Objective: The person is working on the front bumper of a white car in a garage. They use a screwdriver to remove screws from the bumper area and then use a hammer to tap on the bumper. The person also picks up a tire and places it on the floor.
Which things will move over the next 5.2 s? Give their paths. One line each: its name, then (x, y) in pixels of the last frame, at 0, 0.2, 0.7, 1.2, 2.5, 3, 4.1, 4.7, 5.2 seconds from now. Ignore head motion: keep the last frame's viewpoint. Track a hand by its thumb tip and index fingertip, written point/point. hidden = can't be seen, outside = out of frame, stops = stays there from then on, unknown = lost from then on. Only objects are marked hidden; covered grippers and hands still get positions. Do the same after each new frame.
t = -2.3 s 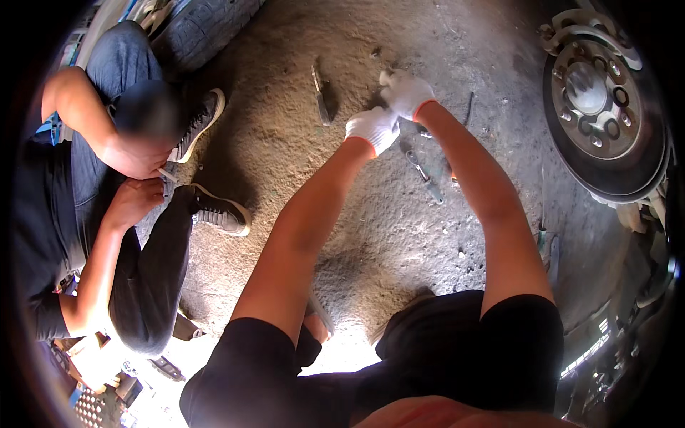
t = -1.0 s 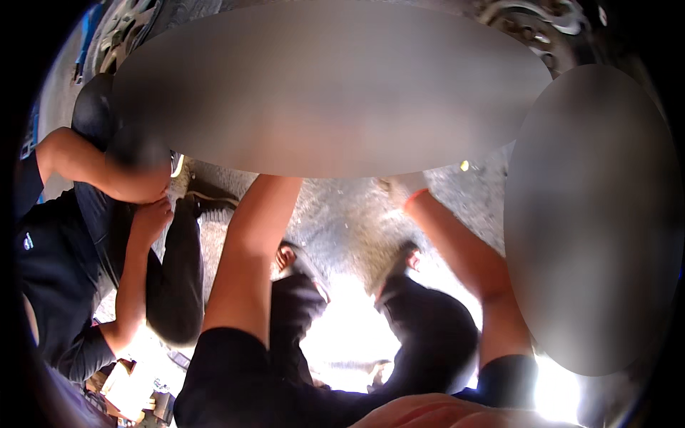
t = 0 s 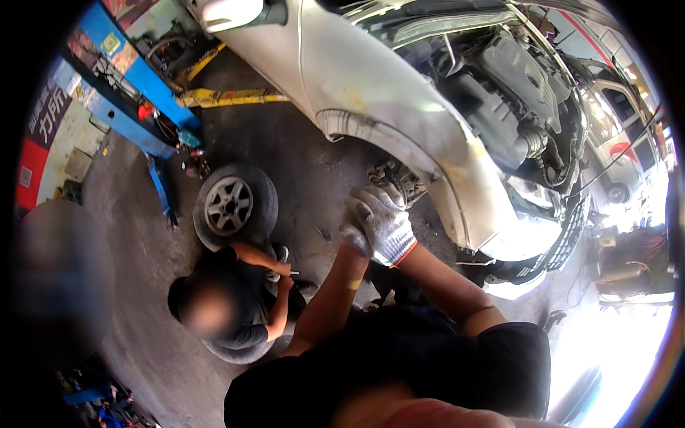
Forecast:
orange-handled screwdriver: (380, 226) (380, 226) (380, 226) (380, 226) (380, 226) hidden (381, 256) (361, 248) (361, 253)
black-handled ratchet wrench: hidden hidden hidden hidden hidden hidden (393, 264) (375, 250) (369, 254)
left hand: (357, 199)/(369, 195) (383, 143)/(398, 139) (404, 79)/(404, 90) (438, 11)/(428, 9) (378, 102)/(371, 105) (341, 253)/(337, 254) (354, 227)/(353, 226) (361, 233)/(365, 237) (358, 238)/(360, 241)
right hand: (342, 232)/(349, 202) (375, 171)/(383, 140) (495, 108)/(461, 87) (513, 203)/(506, 198) (479, 205)/(478, 199) (374, 253)/(379, 250) (377, 253)/(381, 256) (360, 244)/(362, 247) (360, 243)/(358, 243)

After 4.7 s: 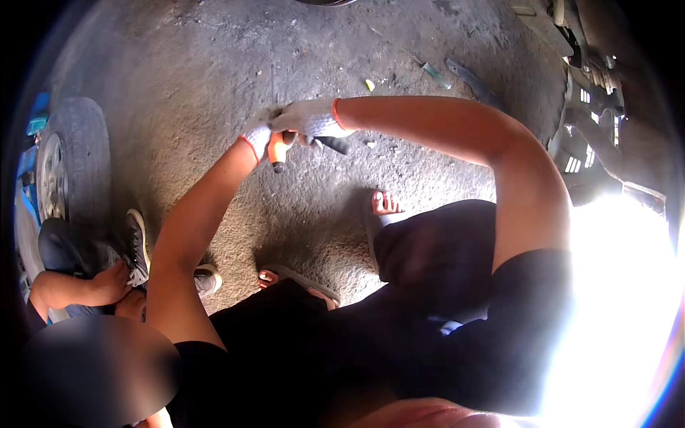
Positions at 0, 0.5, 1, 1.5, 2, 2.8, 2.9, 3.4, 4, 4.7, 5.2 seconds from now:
orange-handled screwdriver: (277, 148) (284, 163) (256, 180) (277, 197) (258, 250) hidden hidden hidden hidden hidden outside
green-handled screwdriver: (430, 71) (430, 71) (402, 65) (364, 103) (255, 239) outside outside outside hidden hidden outside
black-handled ratchet wrench: (330, 142) (315, 157) (301, 171) (290, 182) hidden hidden hidden hidden hidden hidden hidden
left hand: (280, 106)/(294, 113) (278, 122)/(285, 129) (245, 134)/(249, 146) (271, 144)/(284, 150) (258, 189)/(269, 196) outside outside outside outside outside outside
right hand: (277, 136)/(288, 144) (282, 133)/(278, 134) (418, 80)/(423, 80) (267, 176)/(273, 173) (253, 213)/(260, 191) (613, 241)/(607, 247) (578, 283)/(571, 286) (608, 376)/(599, 355) unknown

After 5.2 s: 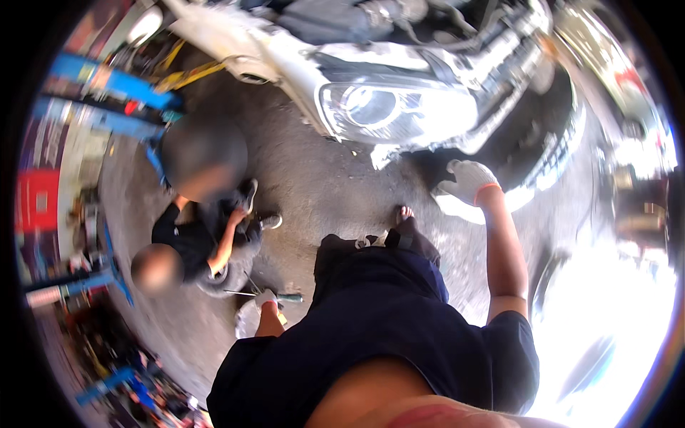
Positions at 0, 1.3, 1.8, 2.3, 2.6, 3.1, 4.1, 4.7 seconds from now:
orange-handled screwdriver: (280, 317) (313, 258) (312, 252) (324, 255) (324, 248) (335, 241) (332, 255) (336, 254)
green-handled screwdriver: (285, 297) (302, 249) (281, 241) (295, 238) (303, 236) (314, 232) hidden hidden
black-handled socket driver: hidden (284, 258) (279, 250) (313, 271) (309, 267) (311, 253) (306, 266) (309, 264)
left hand: (266, 288)/(267, 294) (302, 263)/(301, 265) (281, 246)/(286, 249) (291, 249)/(300, 251) (295, 244)/(302, 247) (308, 235)/(316, 241) (309, 246)/(315, 252) (313, 245)/(319, 254)
right hand: (443, 181)/(454, 167) (359, 42)/(375, 41) (354, 39)/(369, 37) (363, 36)/(369, 31) (366, 38)/(374, 32) (377, 35)/(380, 30) (351, 53)/(365, 41) (359, 53)/(372, 39)

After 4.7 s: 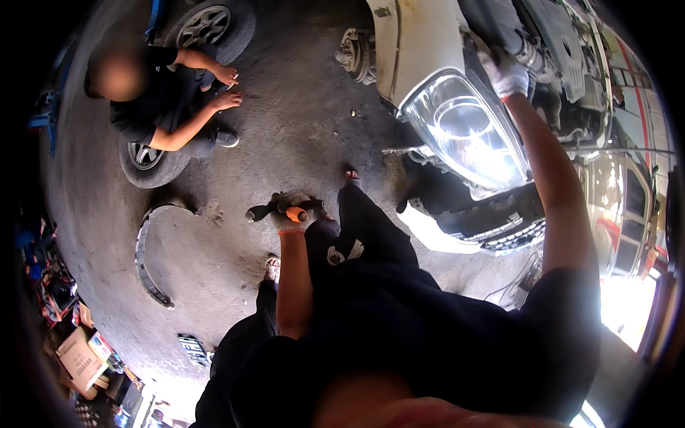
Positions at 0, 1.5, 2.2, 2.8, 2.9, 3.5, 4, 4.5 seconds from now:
orange-handled screwdriver: (294, 214) (296, 187) (306, 152) (289, 158) (318, 153) stops
green-handled screwdriver: hidden hidden (315, 161) (301, 166) stops
black-handled socket driver: (260, 212) hidden hidden hidden hidden hidden (302, 137) (299, 130)
black-handled ratchet wrench: hidden (303, 188) (312, 136) (304, 128) (306, 124) (296, 132) hidden hidden
left hand: (275, 191)/(277, 205) (304, 163)/(304, 165) (314, 131)/(319, 135) (291, 132)/(293, 135) (293, 130)/(297, 132) (288, 124)/(294, 128) (300, 123)/(302, 122) (296, 111)/(301, 110)
right hand: (478, 54)/(490, 51) (297, 166)/(296, 160) (309, 140)/(313, 142) (304, 132)/(306, 130) (304, 129)/(306, 124) (296, 142)/(298, 142) (318, 137)/(321, 136) (307, 132)/(303, 130)

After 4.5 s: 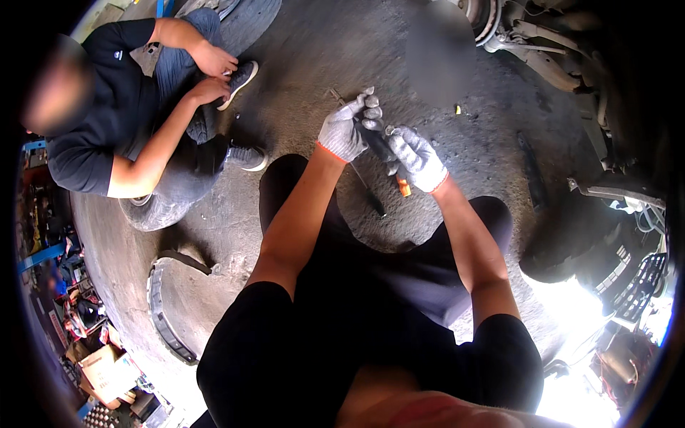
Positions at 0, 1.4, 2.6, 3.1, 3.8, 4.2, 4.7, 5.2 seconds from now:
black-handled socket driver: (371, 137) (373, 152) (368, 147) (364, 148) (369, 152) (332, 99) (351, 113) (348, 132)
black-handled ratchet wrench: hidden hidden (388, 165) (384, 161) (387, 153) (384, 138) (375, 150) (381, 162)
left hand: (359, 95)/(372, 91) (322, 96)/(330, 114) (359, 106)/(353, 119) (353, 104)/(348, 119) (347, 99)/(351, 120) (318, 82)/(327, 84) (327, 88)/(342, 87) (323, 111)/(335, 112)
right hand: (392, 141)/(381, 138) (377, 169)/(386, 172) (375, 181)/(386, 170) (371, 179)/(380, 170) (361, 177)/(376, 158) (386, 145)/(382, 139) (386, 148)/(383, 142) (373, 162)/(375, 145)

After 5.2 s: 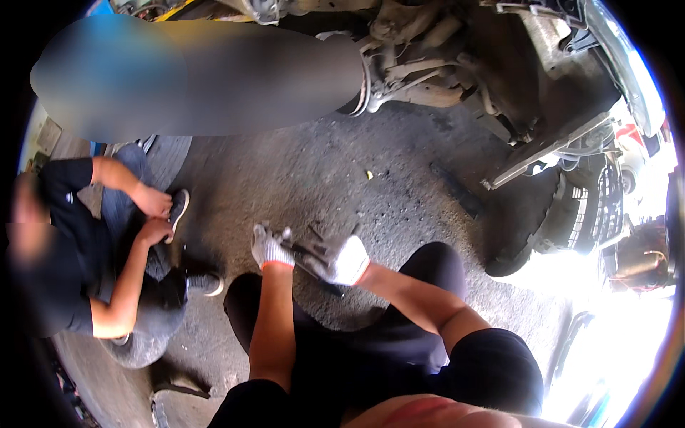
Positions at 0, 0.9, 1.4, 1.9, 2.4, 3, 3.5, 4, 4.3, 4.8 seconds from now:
black-handled socket driver: (274, 240) (338, 249) (518, 108) (521, 76) (465, 58) (470, 43) (415, 39) (443, 22) (474, 47) (502, 48)
black-handled ratchet wrench: (308, 257) (422, 357) (445, 203) (434, 103) (399, 54) (356, 7) (267, 30) (378, 57) (551, 172) (618, 280)
left hand: (247, 228)/(257, 225) (342, 215)/(339, 212) (548, 71)/(538, 128) (556, 47)/(556, 81) unknown
right hand: (302, 260)/(298, 245) (409, 257)/(367, 188) (388, 139)/(453, 162) (511, 105)/(459, 97) (406, 12)/(426, 42) outside/(458, 35) outside/(435, 43) outside/(445, 46) (530, 171)/(488, 188) (521, 28)/(469, 28)

